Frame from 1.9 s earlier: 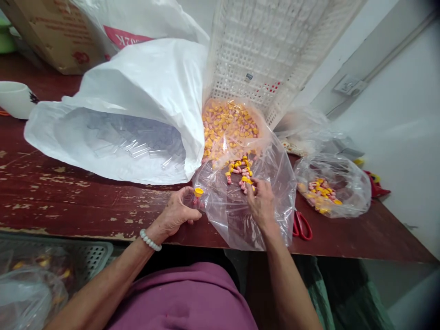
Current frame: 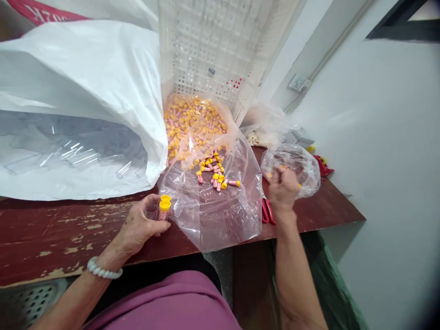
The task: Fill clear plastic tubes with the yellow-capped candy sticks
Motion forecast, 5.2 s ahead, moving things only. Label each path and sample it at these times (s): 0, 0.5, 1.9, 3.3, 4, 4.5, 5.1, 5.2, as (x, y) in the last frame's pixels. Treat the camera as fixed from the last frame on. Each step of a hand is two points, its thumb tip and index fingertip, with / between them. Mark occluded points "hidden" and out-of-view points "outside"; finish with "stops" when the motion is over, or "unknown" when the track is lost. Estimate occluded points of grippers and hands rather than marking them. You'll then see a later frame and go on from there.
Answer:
bunch of clear plastic tubes: (159, 208) (158, 210) (163, 209) (160, 209) (150, 220) (143, 225) (117, 250) (79, 279)
left hand: (171, 224)/(166, 205) (169, 224)/(165, 206) (165, 227)/(167, 211) (169, 228)/(170, 209) (160, 235)/(160, 223) (153, 243)/(150, 232) (131, 255)/(133, 245) (103, 277)/(106, 265)
right hand: (275, 172)/(269, 169) (236, 183)/(229, 181) (191, 191)/(184, 187) (179, 213)/(159, 209) (148, 240)/(146, 207) (142, 251)/(139, 205) (106, 274)/(87, 241) (75, 302)/(50, 258)

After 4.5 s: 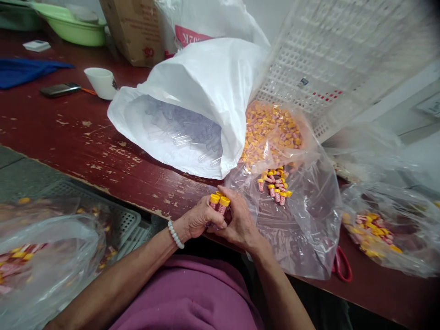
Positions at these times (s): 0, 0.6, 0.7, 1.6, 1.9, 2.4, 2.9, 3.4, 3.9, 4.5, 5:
bunch of clear plastic tubes: (219, 207) (199, 216) (177, 224) hidden hidden hidden hidden hidden hidden hidden hidden
bunch of clear plastic tubes: hidden hidden hidden hidden hidden hidden hidden (186, 152) (184, 157) (186, 157) (185, 174)
left hand: (225, 225)/(224, 216) (207, 226)/(209, 219) (189, 231)/(191, 223) unknown
right hand: (211, 226)/(221, 190) (187, 230)/(186, 200) (171, 237)/(170, 201) (180, 192)/(172, 184) (211, 158)/(203, 151) (201, 156)/(197, 152) (201, 154)/(197, 153) (203, 160)/(198, 152) (182, 161)/(184, 155) (182, 158)/(184, 156) (197, 173)/(185, 147)

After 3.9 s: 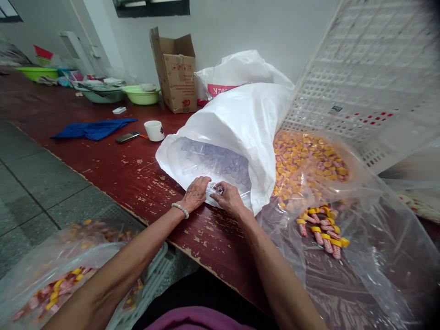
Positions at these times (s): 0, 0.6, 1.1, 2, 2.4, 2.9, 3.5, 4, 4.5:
bunch of clear plastic tubes: (214, 190) (217, 193) (216, 211) (230, 217) (238, 234) (243, 232) (262, 252) (268, 260) (264, 245)
left hand: (203, 190)/(212, 182) (217, 191)/(218, 186) (223, 207)/(227, 208) (241, 231)/(237, 222) (250, 257)/(251, 243) (259, 252)/(253, 238) (270, 269)/(274, 263) (273, 283)/(280, 279) (274, 273)/(272, 262)
right hand: (212, 194)/(214, 188) (214, 194)/(215, 191) (228, 210)/(216, 184) (262, 217)/(254, 214) (248, 230)/(238, 210) (325, 243)/(324, 238) (292, 224)/(295, 214) (309, 210)/(301, 204) (308, 214)/(295, 199)

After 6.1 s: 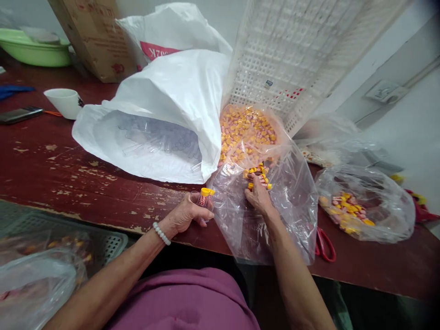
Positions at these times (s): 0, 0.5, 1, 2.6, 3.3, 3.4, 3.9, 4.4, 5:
bunch of clear plastic tubes: (204, 202) (211, 201) (216, 203) (205, 213) (198, 209) (197, 210) (191, 213) (176, 218) outside
right hand: (247, 190)/(248, 176) (228, 193)/(228, 180) (237, 180)/(235, 169) (203, 214)/(198, 189) (198, 223)/(203, 199) (197, 224)/(202, 198) (190, 230)/(194, 194) (183, 234)/(183, 205) (154, 235)/(151, 213)

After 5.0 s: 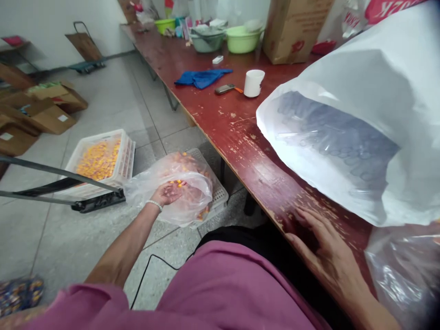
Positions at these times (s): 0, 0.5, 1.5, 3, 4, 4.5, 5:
bunch of clear plastic tubes: hidden hidden hidden (325, 169) (329, 169) (352, 202) (371, 221)
left hand: (177, 185)/(176, 183) (205, 181)/(201, 176) (318, 141)/(331, 150) (336, 181)/(334, 171) (341, 174)/(330, 166) (359, 209)/(372, 199) (391, 251)/(398, 221)
right hand: (294, 234)/(299, 210) (350, 211)/(338, 195) (373, 194)/(355, 189) (372, 173)/(360, 161) (361, 179)/(348, 174) (400, 244)/(381, 218) outside

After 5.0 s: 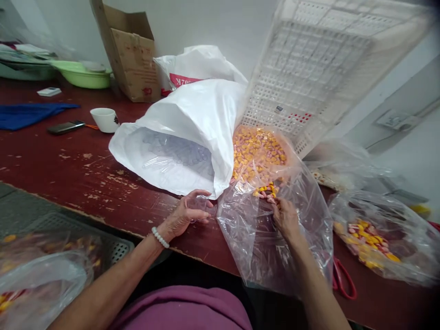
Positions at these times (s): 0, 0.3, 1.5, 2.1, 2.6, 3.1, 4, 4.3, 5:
bunch of clear plastic tubes: (199, 204) (206, 215) (210, 213) (223, 218) (216, 210) (216, 211) (223, 219) (217, 219) (208, 218)
left hand: (209, 215)/(210, 195) (213, 226)/(220, 209) (218, 227)/(219, 211) (226, 231)/(231, 218) (220, 227)/(224, 212) (220, 224)/(224, 209) (227, 234)/(230, 218) (222, 235)/(226, 223) (215, 224)/(219, 211)
right hand: (271, 201)/(271, 200) (236, 207)/(232, 204) (276, 203)/(274, 200) (241, 225)/(232, 211) (266, 199)/(259, 193) (267, 193)/(270, 193) (239, 211)/(228, 205) (222, 233)/(230, 194) (267, 191)/(265, 189)

